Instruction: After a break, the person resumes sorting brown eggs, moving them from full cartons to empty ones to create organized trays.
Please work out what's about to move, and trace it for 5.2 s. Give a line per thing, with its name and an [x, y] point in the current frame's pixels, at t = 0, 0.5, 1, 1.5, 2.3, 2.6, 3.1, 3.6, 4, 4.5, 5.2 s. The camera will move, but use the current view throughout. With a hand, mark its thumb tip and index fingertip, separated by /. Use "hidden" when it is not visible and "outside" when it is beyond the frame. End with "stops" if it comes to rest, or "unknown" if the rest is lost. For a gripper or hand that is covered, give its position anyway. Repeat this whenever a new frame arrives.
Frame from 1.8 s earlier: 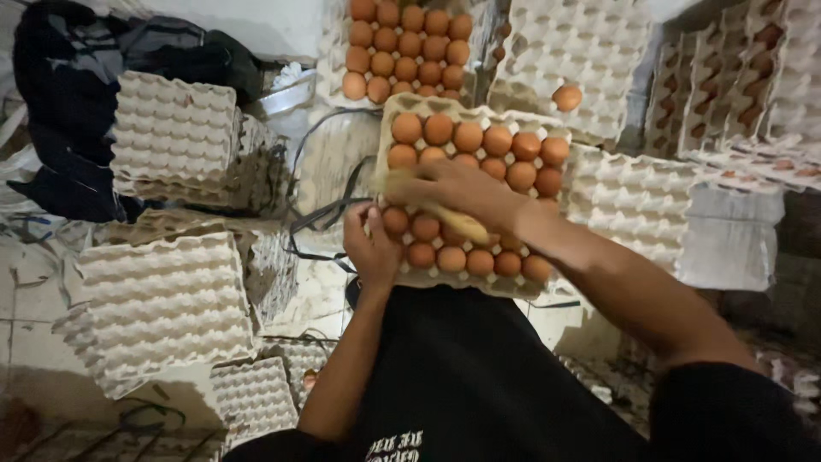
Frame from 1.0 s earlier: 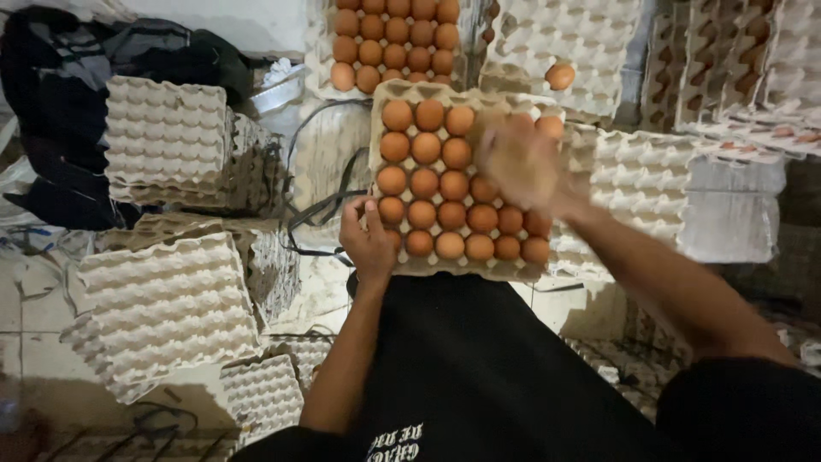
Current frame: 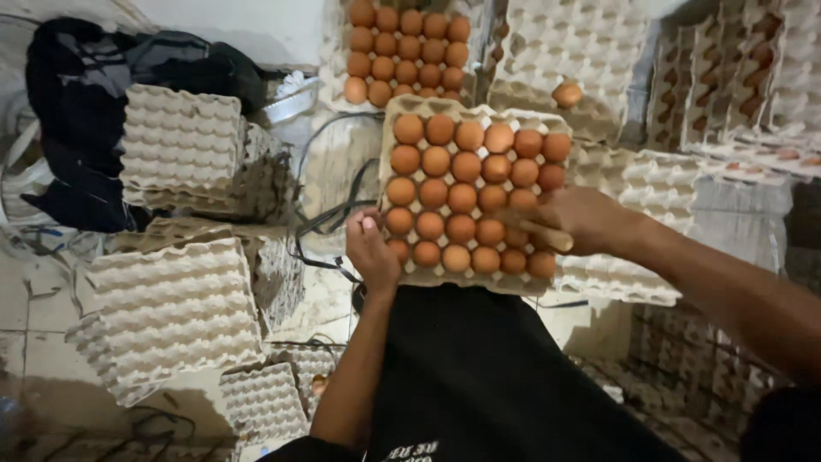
wooden-handled paintbrush: [532, 231] [543, 251] [496, 280] [535, 164] [575, 179] [561, 258] [572, 269] [586, 201] [449, 179] [455, 145] [445, 76]
right hand: [534, 254]/[536, 238] [545, 250]/[562, 258] [496, 278]/[488, 280] [519, 241]/[518, 216] [531, 221]/[541, 216] [534, 287]/[530, 274] [547, 281]/[546, 291] [557, 216]/[566, 206] [452, 204]/[448, 198] [465, 180]/[451, 159] [447, 122]/[451, 117]

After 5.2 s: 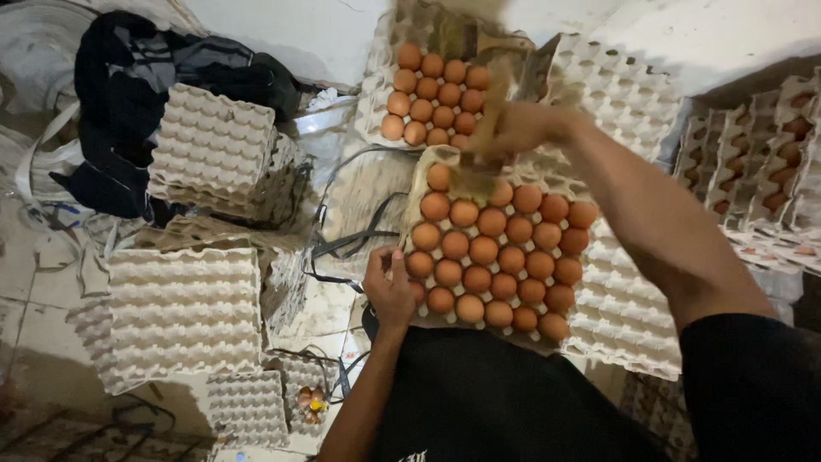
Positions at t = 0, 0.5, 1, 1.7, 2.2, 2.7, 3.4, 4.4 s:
wooden-handled paintbrush: [485, 135] [552, 136] [615, 152] [658, 253] [644, 289] [684, 335] [480, 324] [491, 358]
left hand: [396, 259]/[399, 258] [398, 258]/[402, 260] [397, 259]/[396, 257] [391, 256]/[392, 259] [391, 255]/[394, 260] [394, 258]/[396, 260] [368, 263]/[376, 266] [383, 285]/[385, 283]
right hand: [481, 178]/[485, 172] [532, 155]/[527, 135] [571, 178]/[570, 171] [634, 258]/[634, 240] [615, 275]/[617, 257] [631, 325]/[626, 322] [451, 308]/[442, 290] [468, 366]/[458, 349]

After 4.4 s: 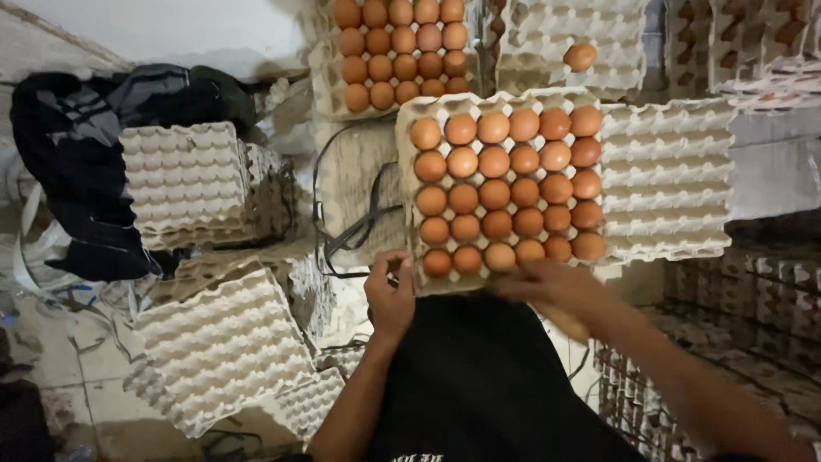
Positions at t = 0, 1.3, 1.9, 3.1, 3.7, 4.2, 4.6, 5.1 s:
wooden-handled paintbrush: [539, 302] [387, 220] [402, 240] stops
brown egg: [437, 263] [437, 263] [442, 282] hidden hidden hidden hidden hidden
left hand: [406, 264]/[407, 262] [406, 253]/[401, 243] [440, 274]/[449, 277] [532, 272]/[512, 250] [631, 243]/[639, 223] [629, 202]/[620, 202] [619, 211]/[635, 184] [567, 237]/[580, 226]
right hand: [517, 316]/[501, 303] [596, 261]/[597, 243] [578, 266]/[566, 241] [624, 273]/[657, 248] [636, 226]/[651, 197] [658, 217]/[651, 179] [621, 206]/[628, 184] [587, 233]/[590, 219]

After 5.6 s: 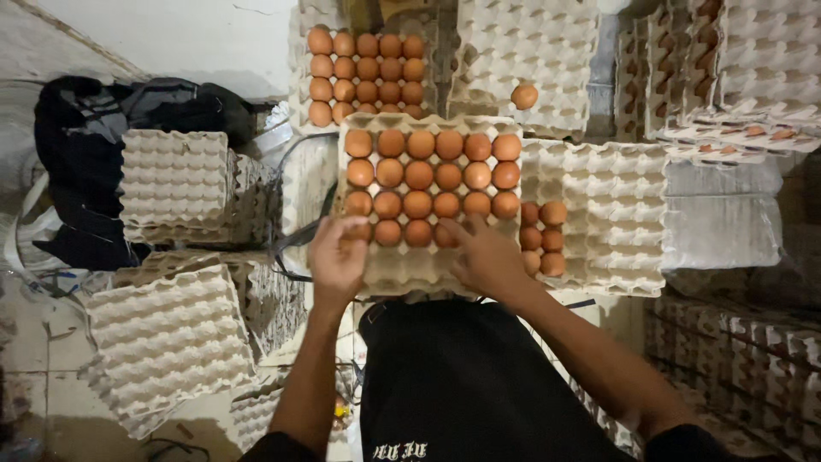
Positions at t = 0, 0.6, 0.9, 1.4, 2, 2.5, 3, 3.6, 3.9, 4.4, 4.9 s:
left hand: [363, 249]/[368, 230] [377, 241]/[378, 223] [398, 241]/[372, 225] [527, 262]/[510, 260] [600, 243]/[589, 224] [627, 240]/[639, 209] [529, 228]/[529, 219] [414, 221]/[425, 208] [368, 237]/[361, 206] [365, 208]/[346, 186] [403, 216]/[376, 189]
right hand: [459, 272]/[445, 232] [409, 248]/[427, 230] [408, 243]/[427, 231] [574, 272]/[612, 250] [600, 264]/[616, 263] [617, 279]/[624, 259] [598, 284]/[606, 273] [514, 225]/[508, 210] [493, 217]/[490, 205] [449, 207]/[457, 185] [404, 223]/[434, 191]

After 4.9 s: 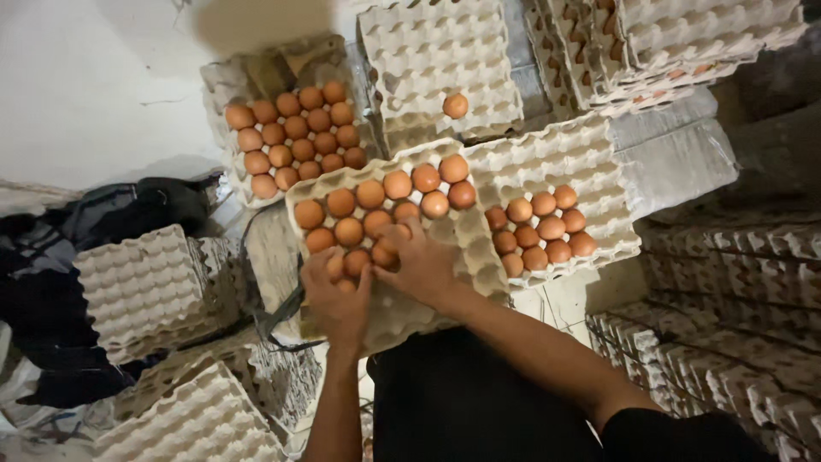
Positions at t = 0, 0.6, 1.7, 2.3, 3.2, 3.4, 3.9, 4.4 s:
left hand: [369, 272]/[334, 257] [527, 220]/[516, 183] [516, 187]/[513, 176] [505, 152]/[511, 153] [451, 221]/[441, 202] [372, 219]/[383, 200] [406, 214]/[405, 175] [388, 190]/[384, 174]
right hand: [372, 279]/[391, 239] [537, 209]/[559, 173] [545, 182]/[546, 162] [512, 183]/[503, 160] [464, 215]/[459, 193] [514, 155]/[495, 180] [457, 197]/[439, 175] [403, 205]/[421, 160]

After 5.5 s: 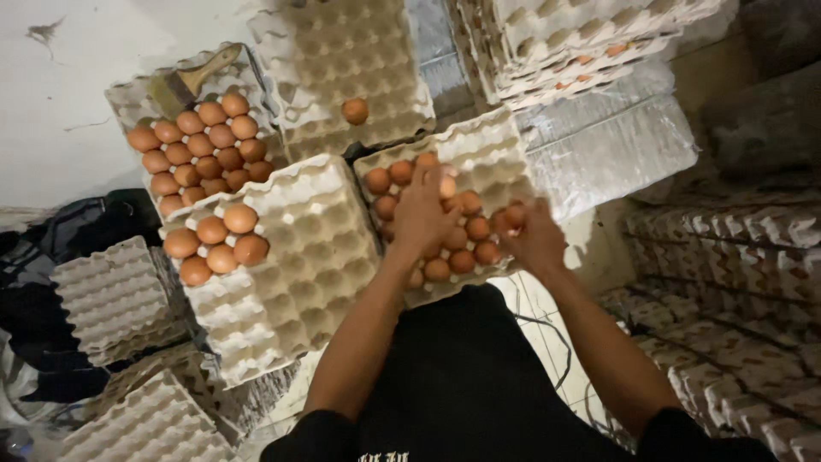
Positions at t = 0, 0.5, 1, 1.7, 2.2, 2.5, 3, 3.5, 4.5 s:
brown egg: [194, 271] [194, 271] [194, 271] [194, 271] [175, 277] hidden hidden hidden hidden
left hand: [464, 218]/[444, 180] [467, 168]/[473, 145] [497, 166]/[497, 108] [298, 259]/[287, 244] [170, 292]/[157, 268] [144, 262]/[145, 251] [157, 246]/[128, 210] [211, 237]/[196, 228] [529, 252]/[527, 236]
right hand: [496, 236]/[514, 223] [497, 200]/[504, 188] [482, 181]/[481, 181] [345, 260]/[338, 256] [231, 227]/[226, 207] [237, 255]/[223, 241] [204, 279]/[218, 242] [314, 285]/[340, 234] [526, 233]/[535, 202]

